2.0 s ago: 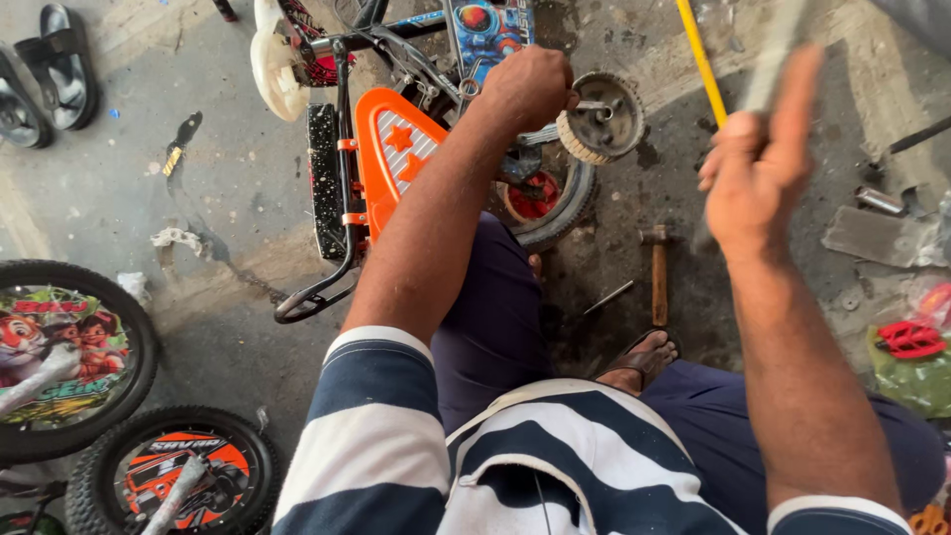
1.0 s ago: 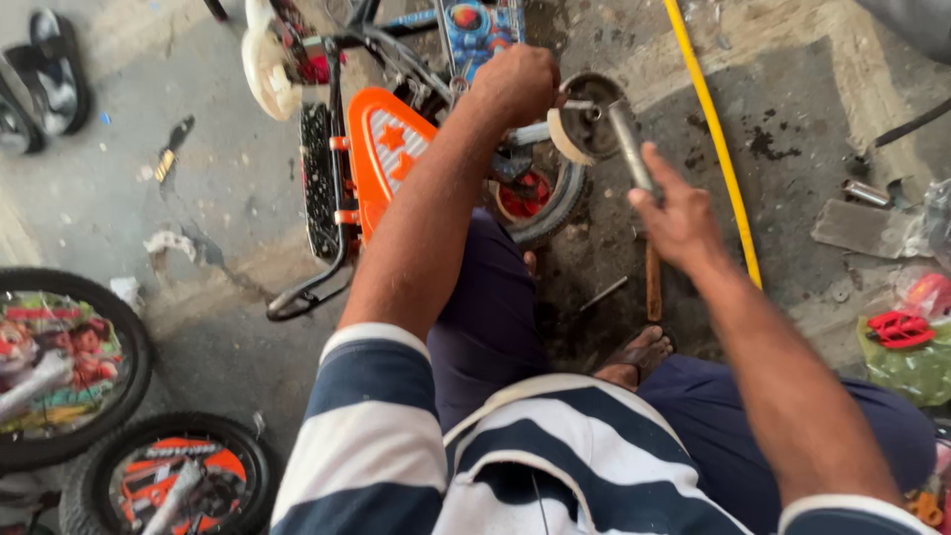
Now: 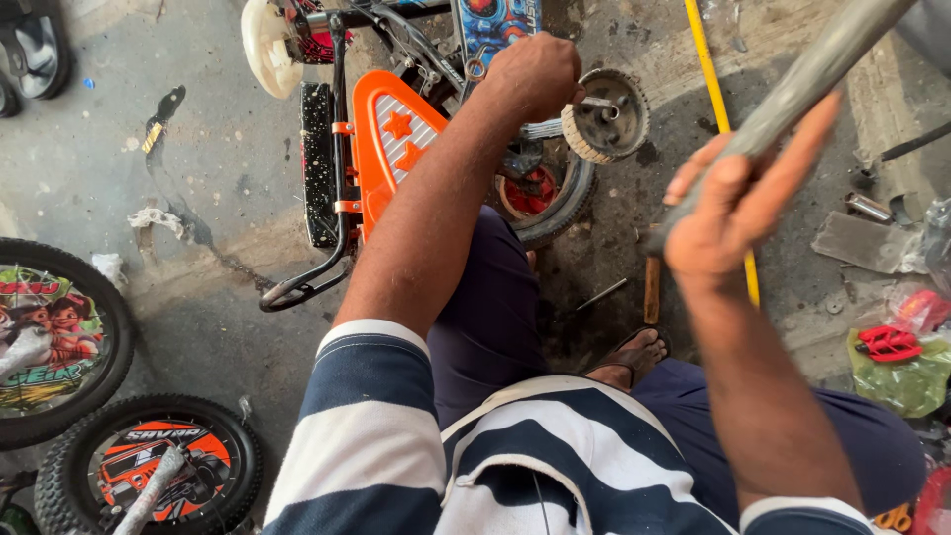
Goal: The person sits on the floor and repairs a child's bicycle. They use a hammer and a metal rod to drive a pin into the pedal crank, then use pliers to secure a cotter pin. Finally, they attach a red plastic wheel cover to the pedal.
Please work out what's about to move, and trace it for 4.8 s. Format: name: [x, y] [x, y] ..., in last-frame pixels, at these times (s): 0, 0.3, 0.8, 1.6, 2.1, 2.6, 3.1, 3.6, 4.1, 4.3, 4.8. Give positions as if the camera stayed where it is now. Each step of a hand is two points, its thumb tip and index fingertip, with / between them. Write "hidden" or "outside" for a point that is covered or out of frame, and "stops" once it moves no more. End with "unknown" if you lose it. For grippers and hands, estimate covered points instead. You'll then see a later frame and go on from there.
grey metal pipe: [780, 111] [737, 99] [761, 103] [719, 85] [776, 111] [749, 107] [627, 155] [743, 160] [781, 201] [659, 247] [605, 285]
silver ring spanner: [541, 89] [544, 86] [546, 95] [543, 85] [540, 91] [544, 89] [538, 85] [527, 56] [672, 241] [629, 272] [586, 317]
left hand: [586, 94]/[570, 87] [585, 94]/[573, 82] [581, 96]/[569, 85] [580, 96]/[569, 87] [580, 93]/[564, 81] [581, 98]/[567, 84] [574, 99]/[562, 84] [599, 74]/[571, 69] [664, 134]/[666, 130] [597, 95]/[594, 71] [605, 75]/[576, 79]
right hand: [701, 152]/[758, 92] [700, 156]/[753, 86] [731, 133]/[796, 84] [699, 141]/[747, 89] [722, 138]/[790, 93] [673, 141]/[730, 84] [639, 154]/[666, 100] [705, 172]/[736, 152] [715, 199]/[753, 194] [633, 246]/[657, 243] [584, 280]/[607, 273]

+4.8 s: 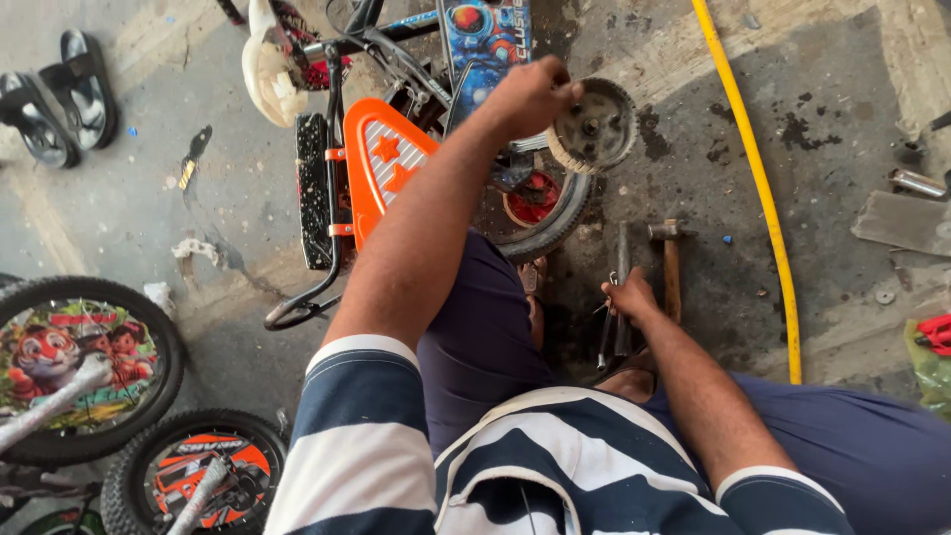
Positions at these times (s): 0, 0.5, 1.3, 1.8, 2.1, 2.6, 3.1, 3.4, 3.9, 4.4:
grey metal pipe: [624, 285] [602, 270] [602, 270] [602, 270] [602, 270] [602, 270] [602, 270] [602, 270] [602, 270] hidden
silver ring spanner: [608, 320] [627, 305] stops
red plastic wheel cover: hidden hidden [731, 391] [704, 380] [692, 384] [699, 402] [714, 416] [726, 426] hidden hidden
left hand: [583, 76]/[558, 82] [555, 64]/[551, 16] [488, 174]/[465, 146] [503, 172]/[484, 156] [507, 176]/[489, 166] [537, 180]/[524, 160] [772, 211]/[776, 170] [790, 206]/[778, 179] [802, 186]/[792, 168] [784, 303]/[781, 283]
right hand: [601, 282]/[625, 272] [634, 288]/[656, 257] [700, 416]/[705, 410] [678, 393]/[702, 373] [673, 393]/[706, 374] [691, 409]/[713, 388] [746, 436]/[777, 434] [737, 463]/[762, 474] [821, 468]/[856, 498] outside

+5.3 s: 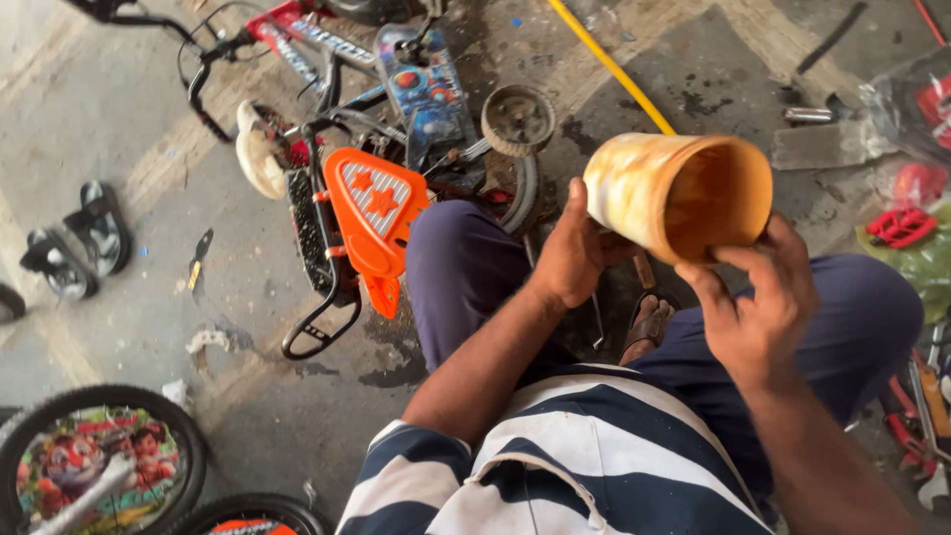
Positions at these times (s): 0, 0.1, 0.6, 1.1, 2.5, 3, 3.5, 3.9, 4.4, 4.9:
orange and white plastic jar: [676, 196] [672, 207] [655, 216] [653, 216] [660, 215] [666, 216] [679, 212] [677, 198] [676, 192] [638, 190]
left hand: [574, 185]/[629, 184] [571, 185]/[623, 185] [570, 179]/[628, 176] [570, 179]/[628, 178] [588, 178]/[630, 179] [606, 186]/[627, 186] [615, 192]/[632, 190] [608, 186]/[630, 179] [606, 179]/[632, 175] [577, 179]/[623, 173]
right hand: [671, 262]/[711, 246] [646, 277]/[687, 262] [668, 287]/[686, 254] [702, 288]/[705, 258] [668, 266]/[669, 256] [646, 209]/[649, 207] [658, 208]/[664, 205] [661, 195]/[667, 192] [655, 198]/[660, 194] [687, 210]/[700, 204]

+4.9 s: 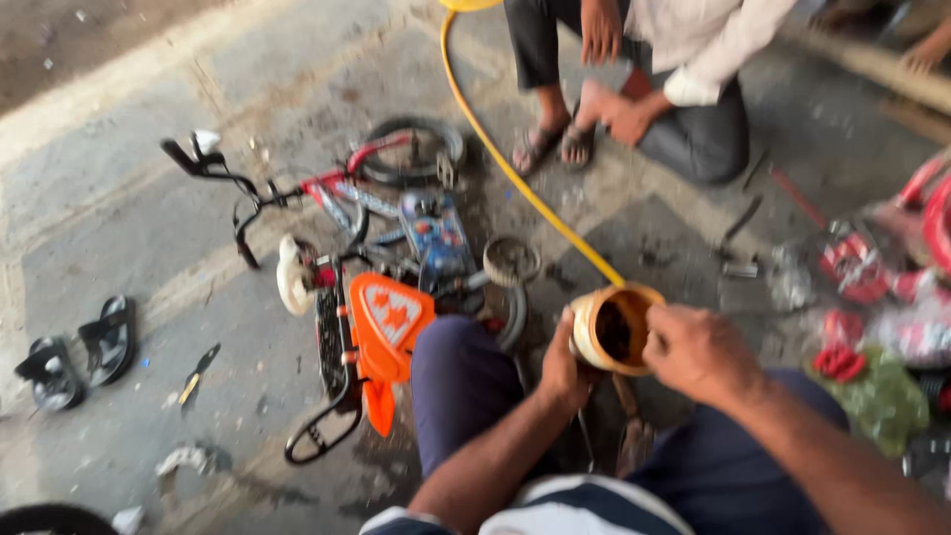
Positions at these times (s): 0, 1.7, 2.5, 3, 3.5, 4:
orange and white plastic jar: [615, 328] outside stops
left hand: [566, 310]/[601, 309] [552, 287]/[533, 258] [520, 274]/[520, 264] [521, 291]/[523, 277] stops
right hand: [652, 329]/[661, 325] outside [566, 275]/[563, 270] [540, 279]/[535, 278] [543, 277]/[535, 285] [549, 283]/[542, 290]

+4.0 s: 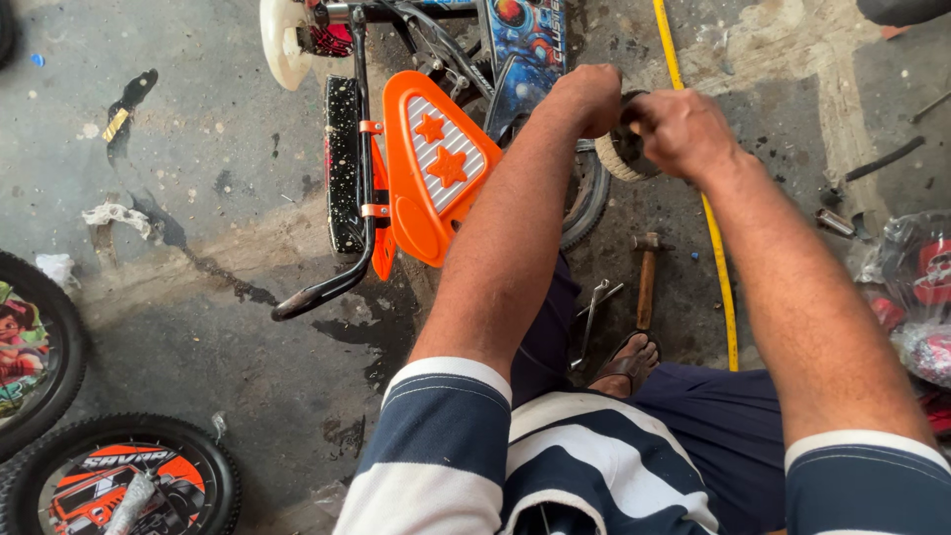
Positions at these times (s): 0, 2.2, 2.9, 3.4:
wooden-handled hammer: [646, 281] [646, 281] [640, 256] [628, 267]
left hand: [600, 118]/[604, 94] [581, 124]/[586, 120] [620, 125]/[623, 94] [598, 128]/[602, 74]
right hand: [643, 119]/[627, 122] [563, 299]/[568, 296] [619, 278]/[638, 266] [863, 363]/[876, 359]

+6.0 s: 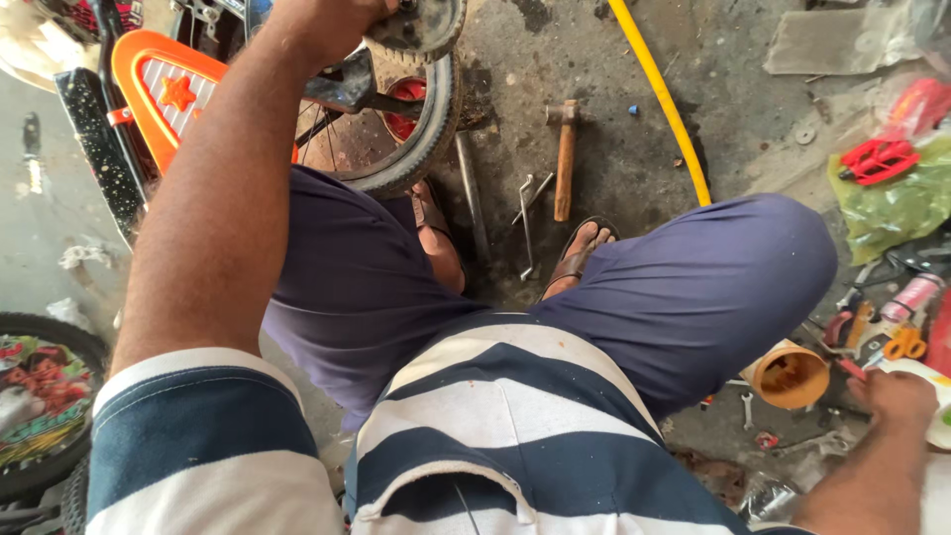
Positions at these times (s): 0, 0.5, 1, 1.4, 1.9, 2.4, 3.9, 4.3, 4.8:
red-handled pliers: [857, 369] [895, 294] [935, 212] [797, 65] outside [519, 28] [482, 4] outside outside
left hand: [388, 0]/[383, 5] [421, 6]/outside [429, 8]/outside [424, 9]/outside [417, 11]/outside [419, 1]/outside outside outside outside
right hand: [870, 357]/[872, 373] [901, 315]/[889, 302] [936, 250]/[924, 225] [862, 121]/[847, 64] [497, 99]/[492, 2] [498, 73]/[506, 52] [464, 9]/[497, 28] outside outside

